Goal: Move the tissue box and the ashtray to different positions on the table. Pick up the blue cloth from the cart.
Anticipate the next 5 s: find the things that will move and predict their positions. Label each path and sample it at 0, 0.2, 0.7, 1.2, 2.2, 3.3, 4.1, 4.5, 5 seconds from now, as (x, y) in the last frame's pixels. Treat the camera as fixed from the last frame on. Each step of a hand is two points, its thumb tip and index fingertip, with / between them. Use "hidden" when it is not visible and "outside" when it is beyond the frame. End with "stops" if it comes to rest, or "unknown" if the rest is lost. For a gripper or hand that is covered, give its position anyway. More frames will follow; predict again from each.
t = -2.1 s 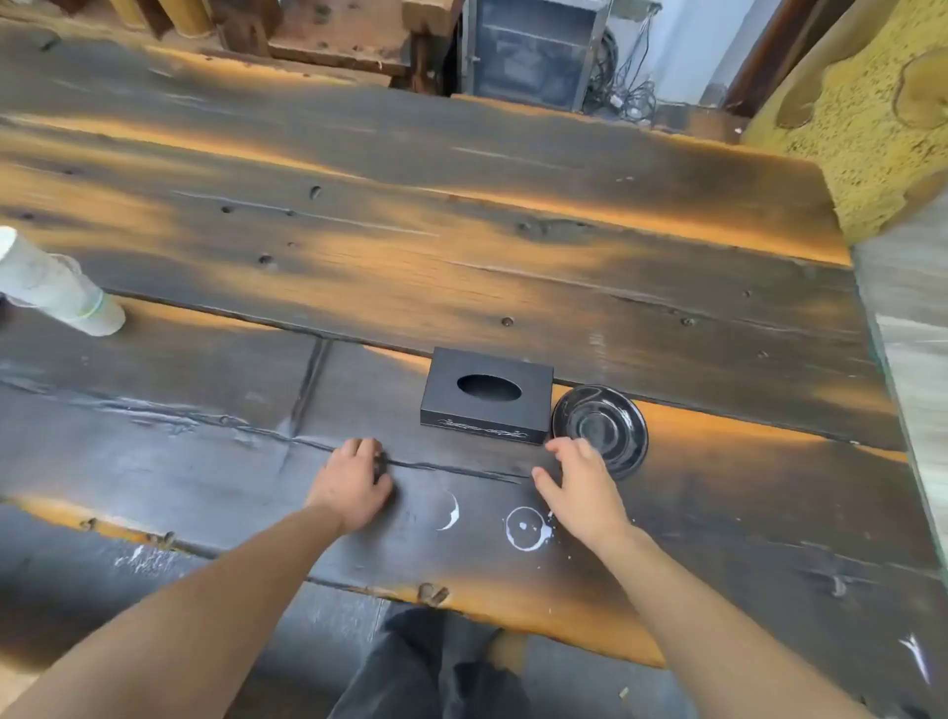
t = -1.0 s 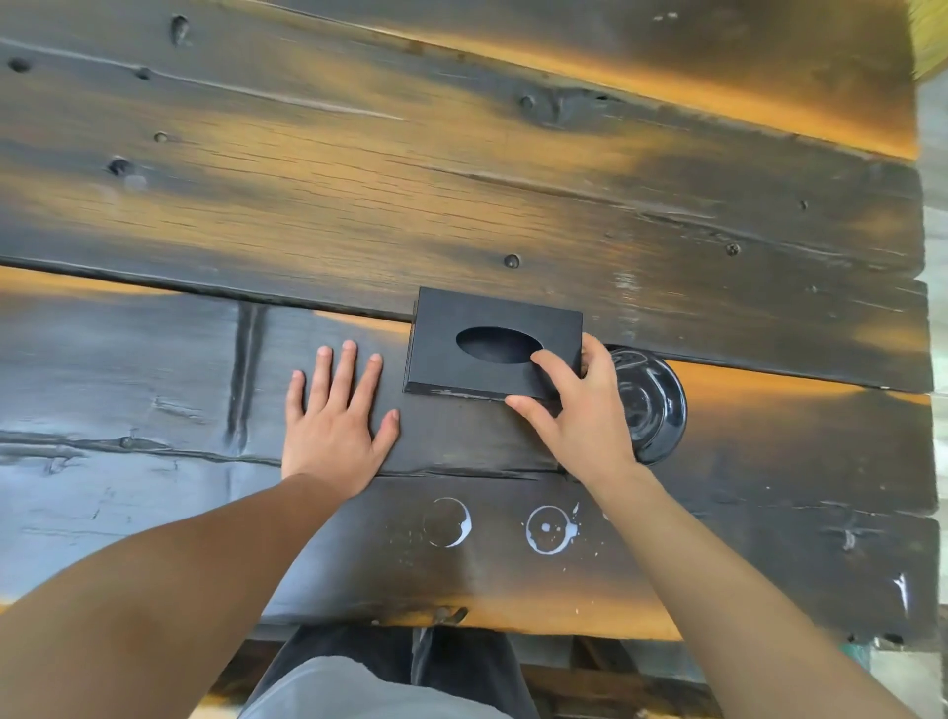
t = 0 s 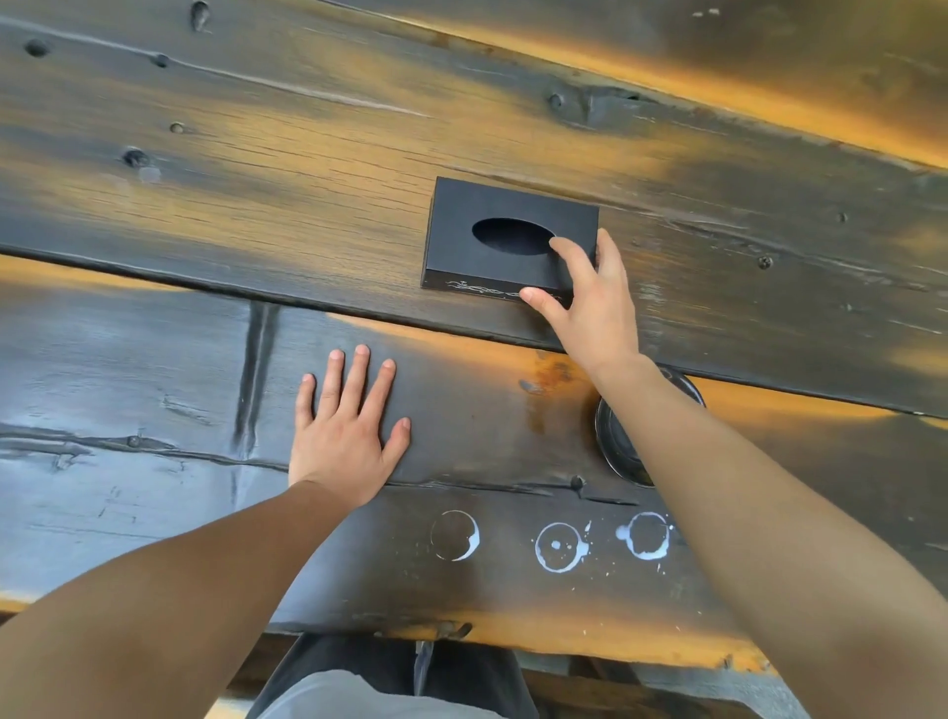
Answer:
round black ashtray: (630, 431) (630, 431) (649, 423) (647, 421) (657, 287) (659, 279) (659, 279) (659, 279) hidden
left hand: (401, 417)/(381, 361) (401, 418)/(381, 362) (401, 418)/(381, 362) (402, 418)/(381, 362) (399, 418)/(380, 362) (401, 418)/(382, 363) (521, 580)/(513, 552) outside (803, 708)/(770, 708)
right hand: (530, 289)/(557, 237) (574, 313)/(609, 276) (695, 451)/(703, 443) (700, 465)/(683, 457) (697, 339)/(690, 330) (691, 463)/(674, 467) outside outside outside

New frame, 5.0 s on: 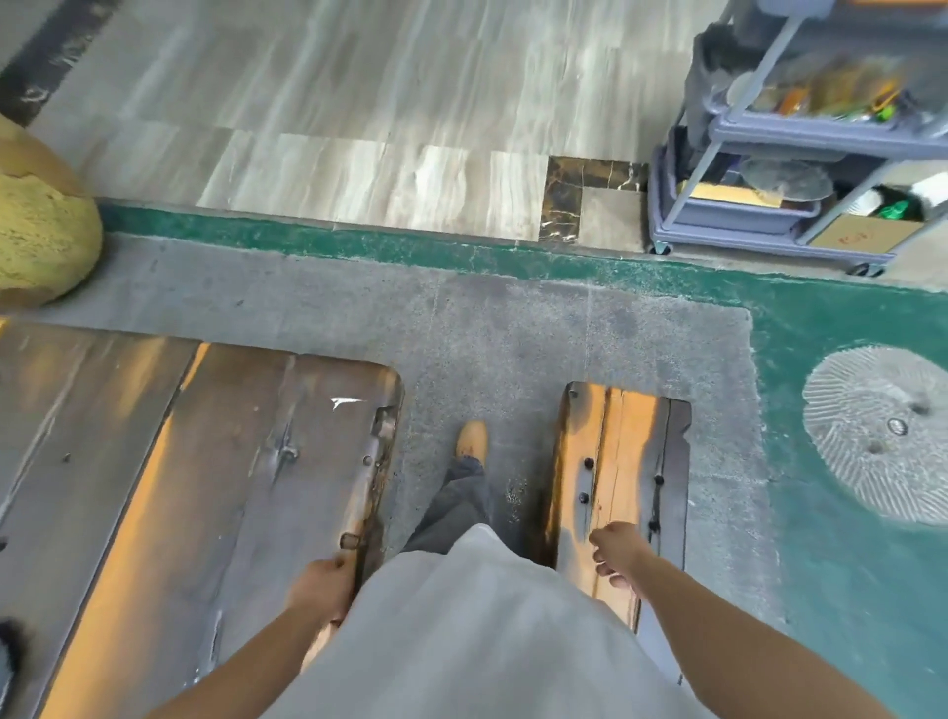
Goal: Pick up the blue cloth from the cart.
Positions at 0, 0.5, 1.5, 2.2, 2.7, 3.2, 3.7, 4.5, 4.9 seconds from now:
blue cloth: hidden outside outside outside outside outside outside (684, 160) (650, 172)
left hand: (353, 563)/(355, 591) (385, 377)/(380, 378) (552, 147)/(548, 152) outside outside outside outside (669, 291)/(682, 296) (596, 297)/(606, 302)
right hand: (600, 543)/(600, 553) (623, 381)/(620, 382) (744, 173)/(740, 171) outside outside outside outside (673, 143)/(673, 152) (633, 167)/(643, 170)

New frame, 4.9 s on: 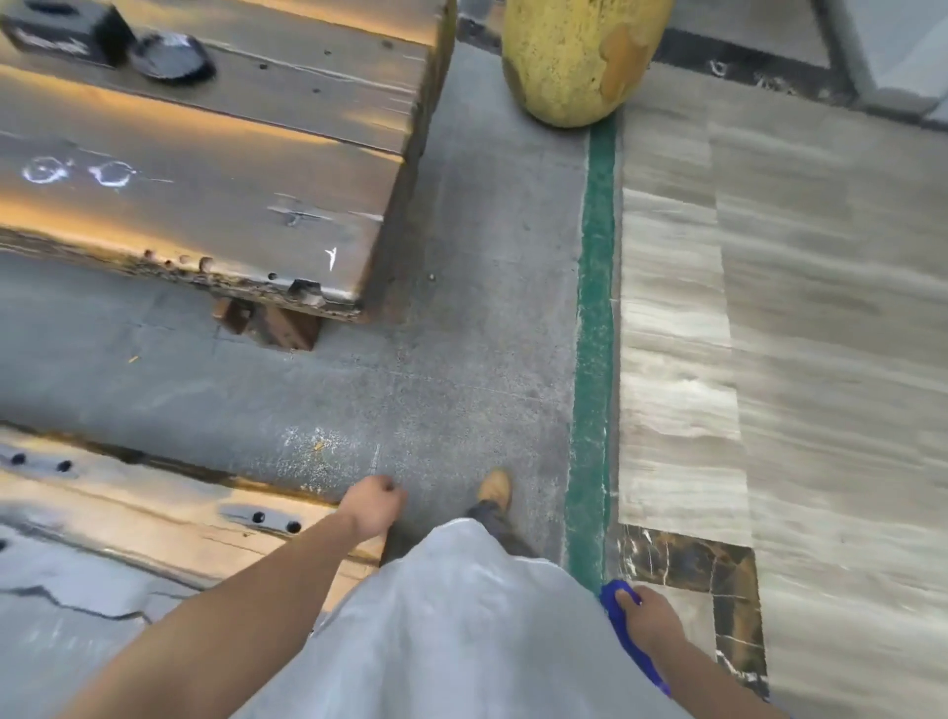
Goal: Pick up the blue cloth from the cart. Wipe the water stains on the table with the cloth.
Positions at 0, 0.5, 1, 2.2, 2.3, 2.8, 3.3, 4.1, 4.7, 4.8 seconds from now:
blue cloth: (628, 629) (544, 384) (309, 250) (6, 127) outside outside outside (22, 212) (59, 116) (64, 121)
left hand: (398, 498)/(395, 514) (302, 424)/(312, 434) (201, 487)/(203, 494) outside outside outside outside outside outside outside
right hand: (622, 594)/(622, 613) (532, 370)/(540, 379) (288, 228)/(298, 244) outside/(9, 124) outside outside outside outside/(1, 202) (24, 118)/(54, 118) (28, 119)/(57, 117)

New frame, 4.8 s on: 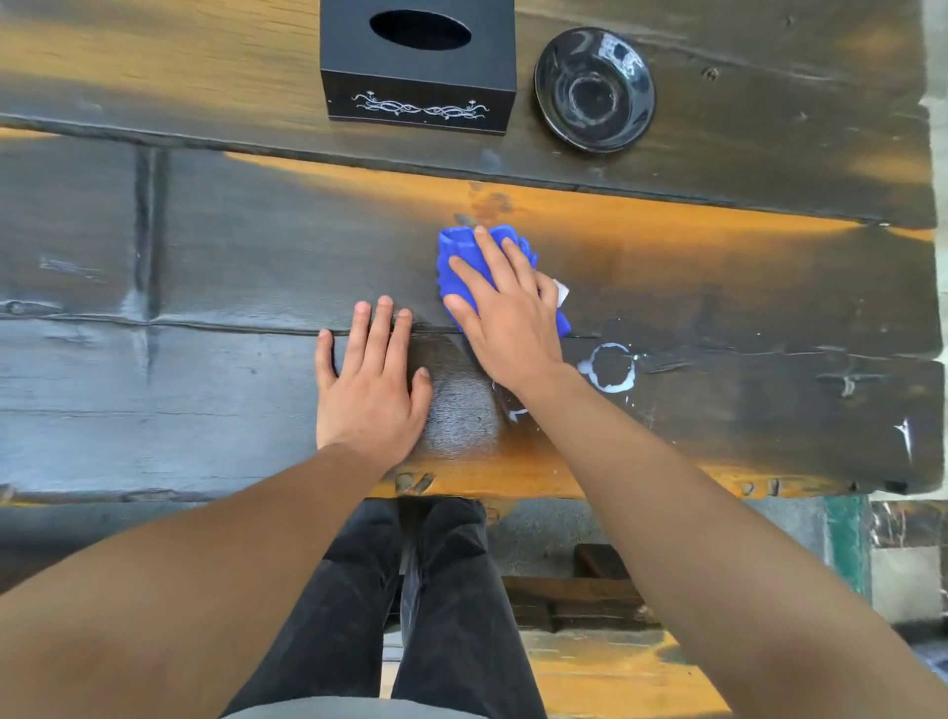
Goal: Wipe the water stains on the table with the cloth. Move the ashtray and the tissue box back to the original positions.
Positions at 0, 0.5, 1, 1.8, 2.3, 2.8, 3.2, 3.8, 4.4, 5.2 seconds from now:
blue cloth: (492, 279) (512, 322) (554, 446) (599, 266) (653, 368) (680, 488) (758, 447) (761, 314) (717, 274) (717, 274)
left hand: (416, 368)/(395, 311) (417, 367)/(395, 311) (418, 368)/(398, 313) (488, 375)/(475, 320) (487, 375)/(476, 318) (490, 374)/(477, 318) (489, 374)/(476, 318) (488, 374)/(475, 319) (385, 299)/(354, 242) (381, 299)/(349, 236)
right hand: (457, 299)/(464, 266) (462, 359)/(465, 307) (510, 476)/(506, 427) (535, 278)/(534, 238) (568, 391)/(584, 339) (625, 508)/(633, 463) (719, 427)/(716, 398) (678, 312)/(709, 281) (633, 130)/(625, 162) (629, 165)/(634, 159)

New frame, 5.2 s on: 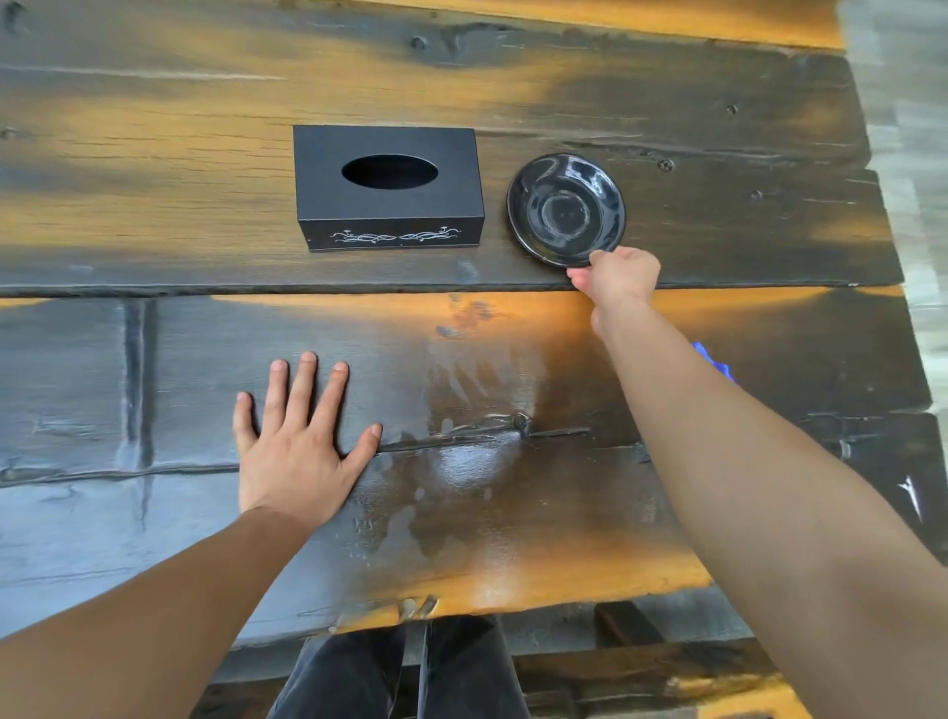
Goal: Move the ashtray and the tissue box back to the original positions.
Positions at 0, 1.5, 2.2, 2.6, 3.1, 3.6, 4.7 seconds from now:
black tissue box: (390, 185) (390, 185) (390, 185) (391, 180) (411, 284) (427, 372) (432, 352)
round black ashtray: (566, 211) (581, 360) (574, 366) stops
left hand: (370, 423)/(334, 363) (369, 424)/(333, 364) (289, 425)/(268, 377) (292, 424)/(269, 373) (290, 424)/(268, 373) (290, 423)/(269, 373) (316, 523)/(311, 502)
right hand: (599, 263)/(603, 255) (629, 406)/(645, 405) (412, 236)/(424, 180) (422, 223)/(426, 183) (440, 332)/(444, 286) (455, 422)/(464, 375) (642, 503)/(667, 470)

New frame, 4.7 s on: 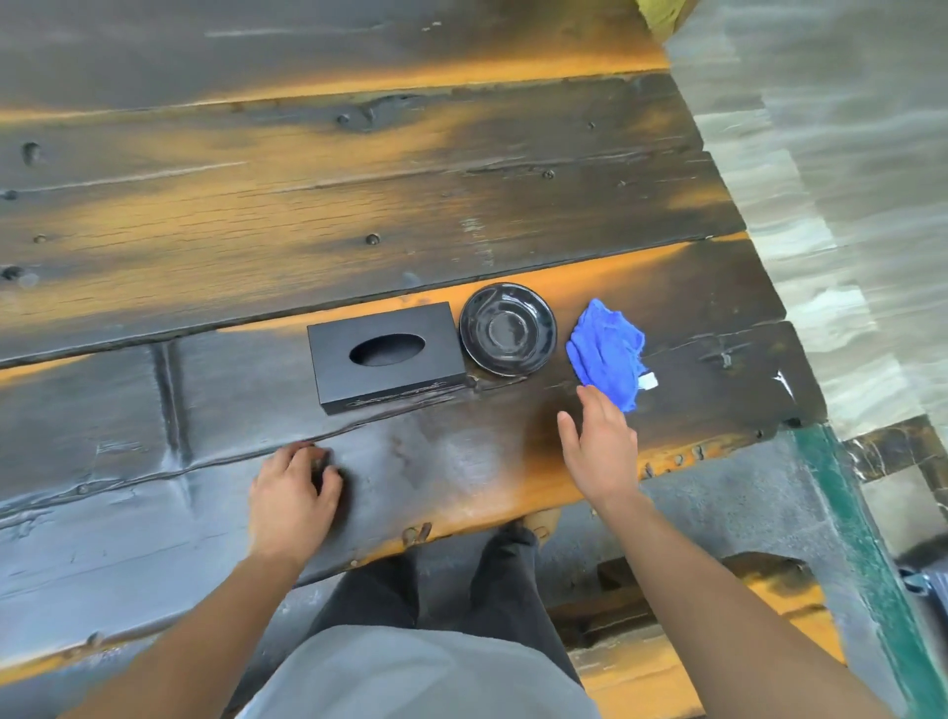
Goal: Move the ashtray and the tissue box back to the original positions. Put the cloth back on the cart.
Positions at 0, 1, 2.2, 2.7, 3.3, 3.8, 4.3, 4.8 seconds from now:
blue cloth: (609, 354) (614, 390) outside (901, 696) outside outside outside outside
left hand: (327, 473)/(321, 466) (480, 478)/(452, 441) (705, 496)/(699, 503) (755, 444)/(744, 454) (914, 387)/(924, 392) outside outside outside
right hand: (565, 415)/(582, 391) (605, 389)/(597, 369) outside (899, 661)/(881, 667) outside outside outside outside

